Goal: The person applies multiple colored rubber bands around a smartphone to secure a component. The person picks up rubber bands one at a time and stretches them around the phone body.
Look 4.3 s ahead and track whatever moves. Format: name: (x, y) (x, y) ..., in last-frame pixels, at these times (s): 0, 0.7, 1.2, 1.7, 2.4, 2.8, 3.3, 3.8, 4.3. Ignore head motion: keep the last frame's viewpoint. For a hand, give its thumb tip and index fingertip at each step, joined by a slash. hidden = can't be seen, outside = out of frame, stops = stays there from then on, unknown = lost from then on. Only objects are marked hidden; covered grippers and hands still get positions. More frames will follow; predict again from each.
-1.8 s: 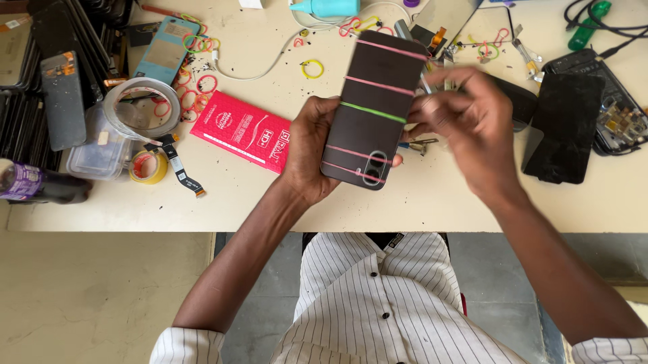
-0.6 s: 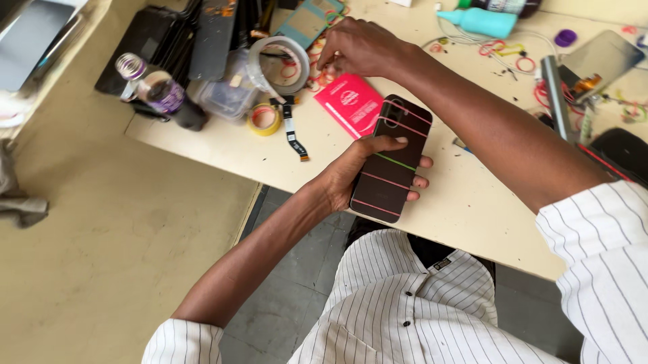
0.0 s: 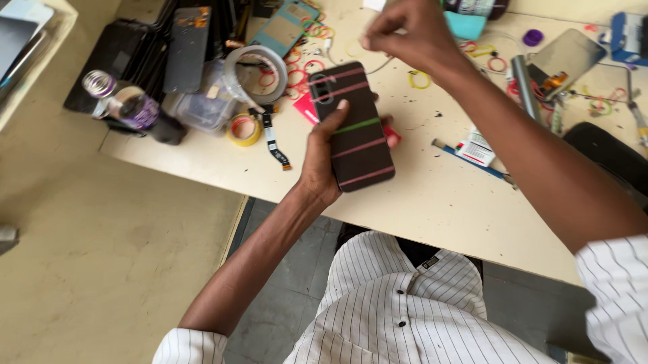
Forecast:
black smartphone: (351, 126) (487, 171) (515, 177) (482, 158) (529, 188) (502, 145) (527, 136) (511, 144) (490, 136)
yellow-green rubber band: (356, 49) (590, 187) (543, 168) (500, 150) (594, 160) (554, 154) (508, 147) (514, 134) (511, 122)
left hand: (346, 98)/(377, 100) (510, 167)/(507, 143) (554, 161)/(522, 175) (518, 176)/(509, 170) (504, 190)/(525, 161) (471, 161)/(477, 133) (494, 164)/(501, 132) (534, 147)/(524, 112) (518, 119)/(509, 120)
right hand: (365, 48)/(371, 44) outside/(628, 124) (531, 190)/(529, 206) (530, 224)/(530, 194) outside/(563, 138) (491, 212)/(507, 171) (514, 159)/(531, 144) (565, 133)/(572, 127) (543, 130)/(547, 123)

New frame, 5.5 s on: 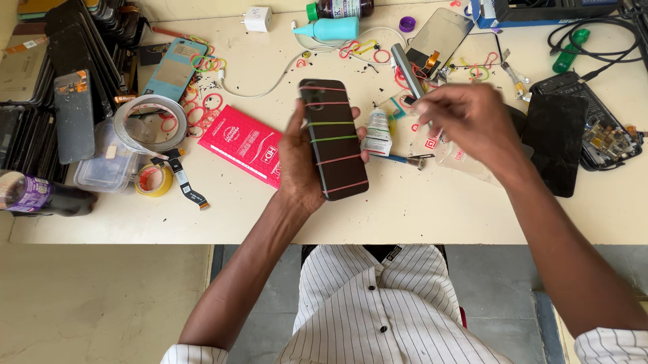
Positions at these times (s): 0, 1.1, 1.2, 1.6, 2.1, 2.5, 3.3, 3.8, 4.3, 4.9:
black smartphone: (333, 139) (322, 169) (316, 171) (292, 179) (244, 203) (253, 203) (268, 181) (316, 149) (312, 151) (330, 147)
yellow-green rubber band: (331, 123) (320, 153) (313, 155) (292, 166) (243, 189) (253, 191) (267, 168) (317, 134) (314, 136) (333, 131)
tan rubber band: hidden hidden hidden hidden hidden hidden (300, 104) (351, 119) (347, 121) (357, 103)
left hand: (296, 102)/(342, 99) (317, 129)/(331, 129) (310, 133)/(325, 131) (289, 144)/(296, 138) (236, 164)/(247, 157) (248, 165)/(264, 161) (264, 142)/(279, 140) (318, 116)/(318, 109) (316, 113)/(329, 120) (336, 109)/(356, 115)
right hand: (419, 111)/(414, 103) (304, 68)/(296, 60) (302, 65)/(299, 64) (249, 79)/(240, 73) (206, 71)/(192, 58) (170, 117)/(168, 109) (305, 102)/(297, 100) (373, 115)/(365, 104) (355, 111)/(349, 110) (365, 103)/(360, 98)

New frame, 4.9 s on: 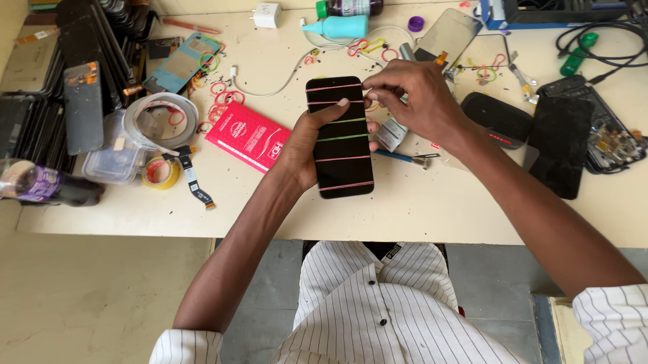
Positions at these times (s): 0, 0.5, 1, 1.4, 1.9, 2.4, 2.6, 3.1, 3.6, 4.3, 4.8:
black smartphone: (339, 136) (369, 135) (388, 150) (366, 121) (353, 112) (371, 133) (369, 132) (361, 193) (364, 151) (392, 143) (369, 134)
yellow-green rubber band: (343, 120) (374, 121) (395, 145) (369, 116) (353, 101) (370, 119) (367, 119) (358, 192) (365, 145) (398, 143) (373, 132)
tan rubber band: (368, 93) (436, 70) (430, 112) (392, 108) (373, 105) (390, 129) (388, 125) (349, 183) (352, 149) (384, 155) (357, 145)
yellow rubber band: hidden hidden hidden hidden hidden hidden hidden hidden hidden (421, 89) (391, 78)
left hand: (347, 98)/(366, 105) (386, 91)/(393, 83) (393, 108)/(409, 78) (354, 75)/(375, 47) (336, 62)/(350, 30) (333, 81)/(376, 58) (325, 86)/(370, 58) (401, 128)/(440, 162) (342, 77)/(397, 106) (426, 99)/(427, 94) (385, 87)/(382, 94)
right hand: (376, 93)/(370, 88) (491, 81)/(478, 54) (420, 120)/(409, 90) (390, 164)/(385, 139) (407, 134)/(404, 113) (400, 142)/(402, 128) (393, 157)/(393, 120) (417, 134)/(408, 108) (453, 81)/(445, 74) (432, 98)/(430, 74) (405, 83)/(400, 73)

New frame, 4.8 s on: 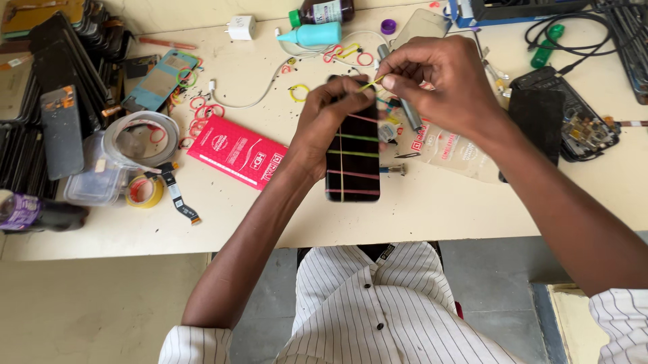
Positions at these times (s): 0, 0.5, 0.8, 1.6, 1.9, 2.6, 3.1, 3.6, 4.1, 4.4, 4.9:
black smartphone: (352, 140) (344, 127) (346, 131) (341, 140) (353, 142) (330, 129) (362, 148) (339, 122) (326, 111) (319, 115) (323, 118)
yellow-green rubber band: (356, 138) (345, 125) (349, 129) (347, 138) (359, 141) (336, 124) (367, 155) (347, 130) (330, 109) (321, 108) (321, 116)
tan rubber band: (341, 152) (332, 139) (335, 142) (334, 161) (348, 166) (326, 157) (346, 167) (327, 147) (316, 133) (306, 129) (309, 132)
yellow rubber band: (370, 85) (331, 72) (342, 84) (360, 108) (369, 110) (361, 93) (402, 107) (366, 110) (338, 102) (330, 104) (336, 106)
red rubber band: hidden hidden (416, 85) (399, 72) (377, 98) hidden hidden hidden hidden hidden hidden
left hand: (365, 94)/(362, 101) (336, 62)/(353, 77) (346, 76)/(363, 78) (371, 110)/(370, 89) (379, 109)/(376, 105) (336, 94)/(329, 99) (364, 107)/(356, 88) (327, 81)/(320, 66) (290, 68)/(285, 57) (286, 75)/(282, 57) (271, 74)/(288, 54)
right hand: (384, 89)/(378, 80) (435, 79)/(424, 74) (433, 83)/(422, 76) (411, 71)/(402, 73) (390, 103)/(384, 101) (404, 110)/(391, 102) (394, 104)/(382, 86) (366, 157)/(366, 146) (398, 129)/(395, 109) (379, 154)/(383, 136) (388, 151)/(387, 131)

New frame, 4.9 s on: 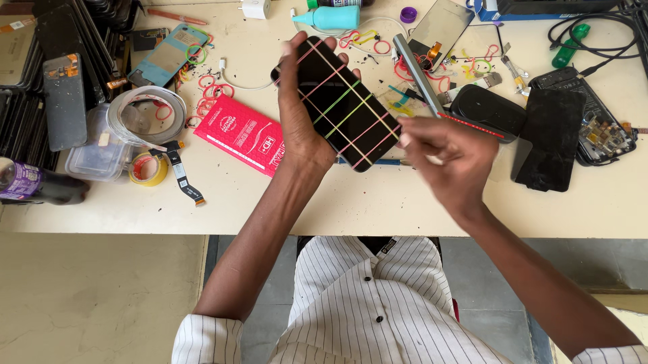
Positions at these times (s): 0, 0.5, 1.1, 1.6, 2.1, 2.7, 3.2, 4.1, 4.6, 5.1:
black smartphone: (339, 103) (364, 113) (364, 142) (369, 142) (354, 113) (372, 118) (394, 115) (383, 124) (441, 103) (390, 88)
red screen protector pouch: (245, 134) (245, 134) (245, 134) (245, 134) (245, 134) (256, 137) (285, 104) (297, 106) (303, 96) (311, 120)
yellow-green rubber band: (338, 101) (386, 110) (370, 132) (364, 127) (351, 99) (372, 123) (392, 112) (407, 140) (432, 87) (389, 75)
tan rubber band: (324, 116) (366, 136) (382, 152) (387, 150) (375, 111) (385, 103) (406, 97) (388, 105) (417, 114) (370, 92)
yellow rubber band: (354, 91) (364, 93) (345, 132) (348, 136) (337, 117) (355, 108) (376, 116) (389, 148) (458, 94) (409, 86)
left hand: (290, 52)/(308, 33) (264, 52)/(348, 53) (384, 125)/(402, 129) (393, 134)/(401, 125) (308, 72)/(368, 73) (264, 180)/(301, 117) (309, 136)/(328, 54) (322, 151)/(371, 63) (325, 112)/(330, 25) (341, 98)/(344, 60)
right hand: (405, 141)/(406, 120) (427, 97)/(407, 75) (416, 97)/(414, 85) (414, 92)/(411, 82) (368, 101)/(379, 69) (359, 153)/(373, 82) (377, 160)/(401, 67) (404, 168)/(404, 87) (485, 86)/(411, 85) (440, 60)/(366, 67)

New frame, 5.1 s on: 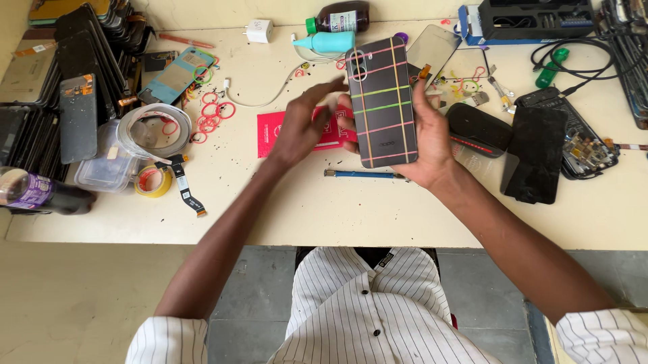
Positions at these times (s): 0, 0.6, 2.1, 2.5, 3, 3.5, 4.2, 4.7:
black smartphone: (382, 103) (373, 106) (386, 120) (358, 122) stops
red screen protector pouch: (307, 131) (294, 125) stops
yellow-green rubber band: (381, 91) (372, 96) hidden (356, 111) stops
tan rubber band: (363, 106) (357, 109) hidden (341, 123) stops
yellow rubber band: (400, 101) (392, 104) hidden (375, 120) stops
left hand: (336, 112)/(340, 77) (336, 88)/(341, 113) (355, 100)/(358, 70) (319, 90)/(371, 96) stops
right hand: (427, 77)/(360, 84) (411, 86)/(362, 90) (394, 122)/(382, 77) (387, 110)/(382, 81) (391, 113)/(385, 83) (390, 119)/(384, 87) stops

